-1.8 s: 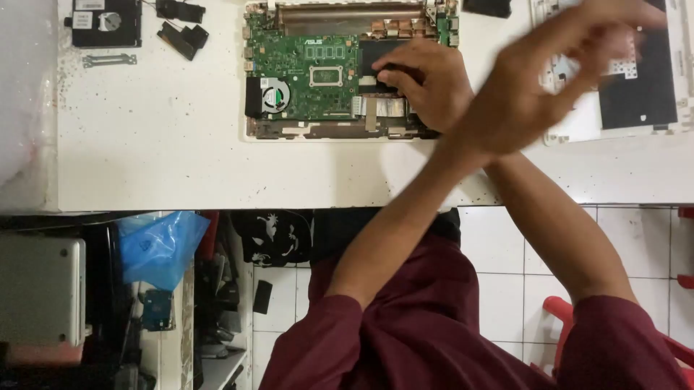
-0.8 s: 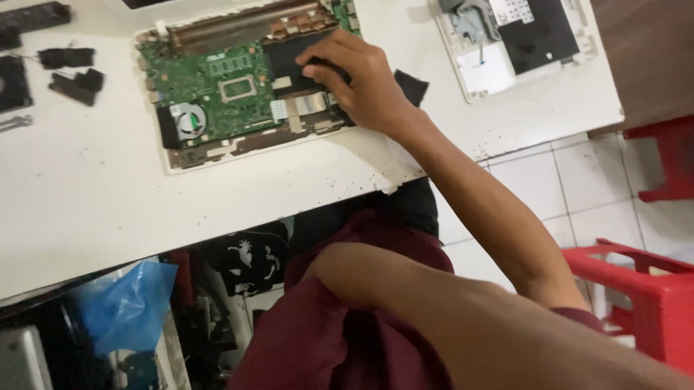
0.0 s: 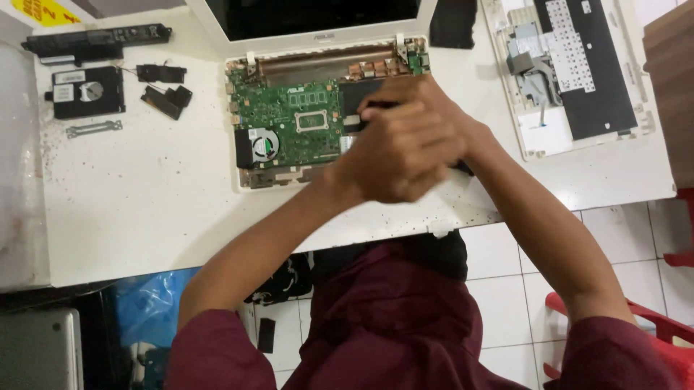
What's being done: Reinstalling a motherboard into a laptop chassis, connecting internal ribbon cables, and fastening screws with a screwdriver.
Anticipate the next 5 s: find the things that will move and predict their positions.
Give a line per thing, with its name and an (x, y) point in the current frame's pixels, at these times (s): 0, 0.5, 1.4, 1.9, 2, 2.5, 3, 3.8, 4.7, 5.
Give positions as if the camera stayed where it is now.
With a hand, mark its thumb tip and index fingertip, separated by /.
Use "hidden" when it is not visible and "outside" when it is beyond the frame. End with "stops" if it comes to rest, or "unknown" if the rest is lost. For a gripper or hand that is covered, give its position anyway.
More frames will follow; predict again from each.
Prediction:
small black brush: (380, 105) (364, 98) (365, 90) (377, 84) (368, 89) (370, 83) (360, 85) (372, 76) (354, 68) (363, 82)
left hand: (445, 155)/(455, 159) (299, 31)/(309, 48) (322, 58)/(316, 56) stops
right hand: (383, 94)/(377, 96) (344, 107)/(339, 105) (351, 93)/(344, 95) (363, 90)/(356, 87) (362, 95)/(357, 92) (353, 94)/(349, 89) (338, 93)/(332, 89) (352, 84)/(346, 82) (343, 76)/(341, 77) (344, 87)/(338, 84)

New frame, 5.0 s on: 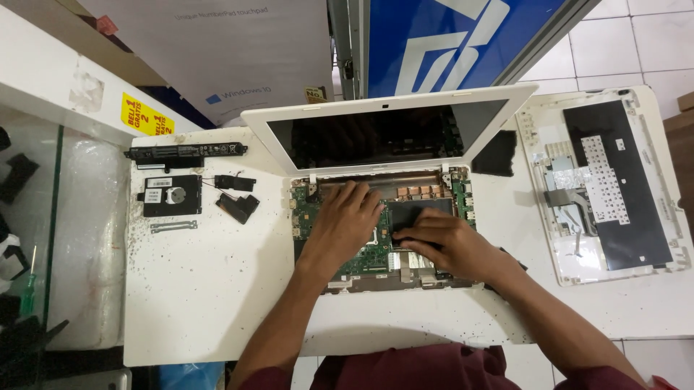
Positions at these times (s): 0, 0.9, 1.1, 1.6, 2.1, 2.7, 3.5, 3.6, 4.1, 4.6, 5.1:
right hand: (402, 245)/(396, 239) (400, 251)/(395, 247) (401, 250)/(396, 244) (399, 246)/(403, 245) (409, 236)/(413, 237) (409, 239)/(407, 238) (407, 240)/(409, 237) (400, 248)/(398, 244) (407, 240)/(409, 239) (399, 245)/(402, 244) (395, 255)/(392, 252)

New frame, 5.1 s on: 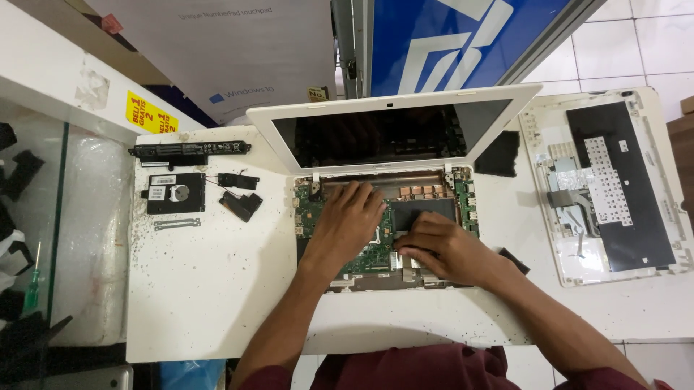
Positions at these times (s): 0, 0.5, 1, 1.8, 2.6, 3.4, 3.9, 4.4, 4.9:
small black brush: (416, 250) (420, 244) (429, 239) (414, 237) (418, 248) (416, 233) (410, 217) (406, 212) (402, 215)
right hand: (399, 254)/(396, 251) (398, 250)/(401, 249) (407, 244)/(415, 241) (402, 243)/(397, 237) (398, 250)/(393, 244) (401, 236)/(398, 230) (402, 222)/(400, 216) (399, 215)/(398, 209) (397, 219)/(395, 211)

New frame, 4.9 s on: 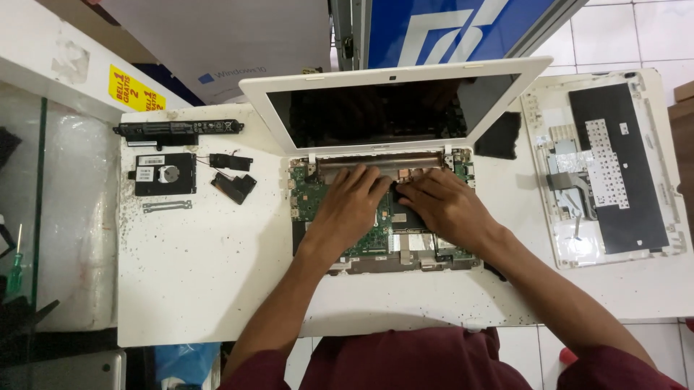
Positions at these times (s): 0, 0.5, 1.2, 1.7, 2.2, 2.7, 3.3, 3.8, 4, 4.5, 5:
small black brush: (403, 195) (405, 199) (435, 204) (430, 204) (425, 199) (435, 195) (421, 225) (426, 226) (436, 224) (434, 223) hidden
left hand: (376, 189)/(388, 184) (372, 190)/(387, 187) (372, 191)/(387, 186) (375, 188)/(388, 186) (411, 206)/(413, 203) (400, 211)/(395, 216) (401, 207)/(395, 212) (403, 208)/(394, 211) stops
right hand: (398, 199)/(396, 191) (398, 202)/(397, 196) (418, 199)/(423, 195) (427, 211)/(416, 204) (428, 206)/(422, 196) (429, 193)/(420, 192) (404, 231)/(405, 231) (406, 233)/(420, 238) (417, 230)/(435, 236) (416, 227)/(429, 236) (424, 224)/(439, 230)

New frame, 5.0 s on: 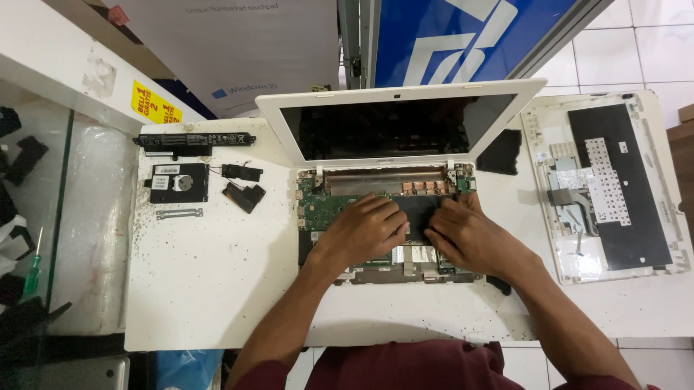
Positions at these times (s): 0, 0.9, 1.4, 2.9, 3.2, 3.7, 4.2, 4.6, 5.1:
black foam piece: (499, 283) (499, 283) (499, 283) (499, 283) (499, 283) (525, 217) (410, 225) (411, 219) (416, 229)
small black brush: hidden hidden hidden (441, 239) (422, 215) (415, 196) (408, 188) stops
left hand: (406, 222)/(398, 226) (407, 222)/(399, 226) (406, 222)/(400, 224) (421, 247)/(429, 232) (406, 219)/(414, 211) (399, 204)/(408, 192) (402, 198)/(403, 184) stops
right hand: (425, 235)/(440, 241) (440, 231)/(450, 231) (445, 203)/(452, 204) (432, 249)/(433, 237) (506, 232)/(503, 212) (516, 228)/(512, 210) (415, 241)/(401, 233) (421, 234)/(411, 227) (425, 243)/(412, 235)

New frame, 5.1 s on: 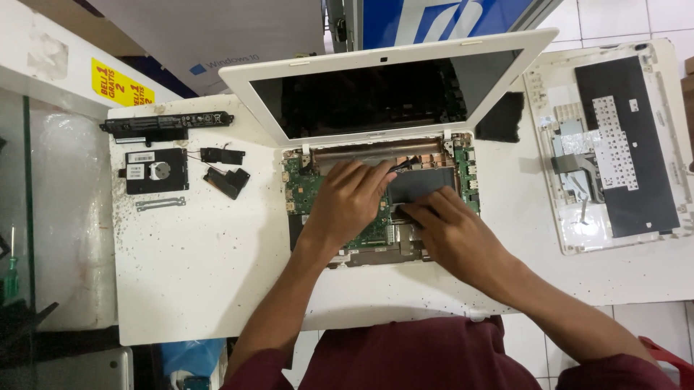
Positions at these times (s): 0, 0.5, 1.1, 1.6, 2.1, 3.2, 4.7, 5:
black foam piece: (410, 210) (429, 195) (437, 182) (440, 178) (416, 197) (513, 205) stops
small black brush: (403, 165) (404, 166) (407, 171) (411, 172) (413, 171) (441, 207) (435, 205) (423, 209)
left hand: (394, 176)/(394, 163) (398, 177)/(396, 164) (401, 181)/(401, 169) (403, 182)/(403, 171) (405, 182)/(405, 170) (394, 186)/(389, 181) stops
right hand: (421, 223)/(407, 214) (430, 209)/(420, 201) (450, 189)/(433, 175) (444, 200)/(429, 186) (419, 216)/(411, 205) (425, 208)/(423, 202) (415, 206)/(413, 200) (405, 213)/(404, 207)

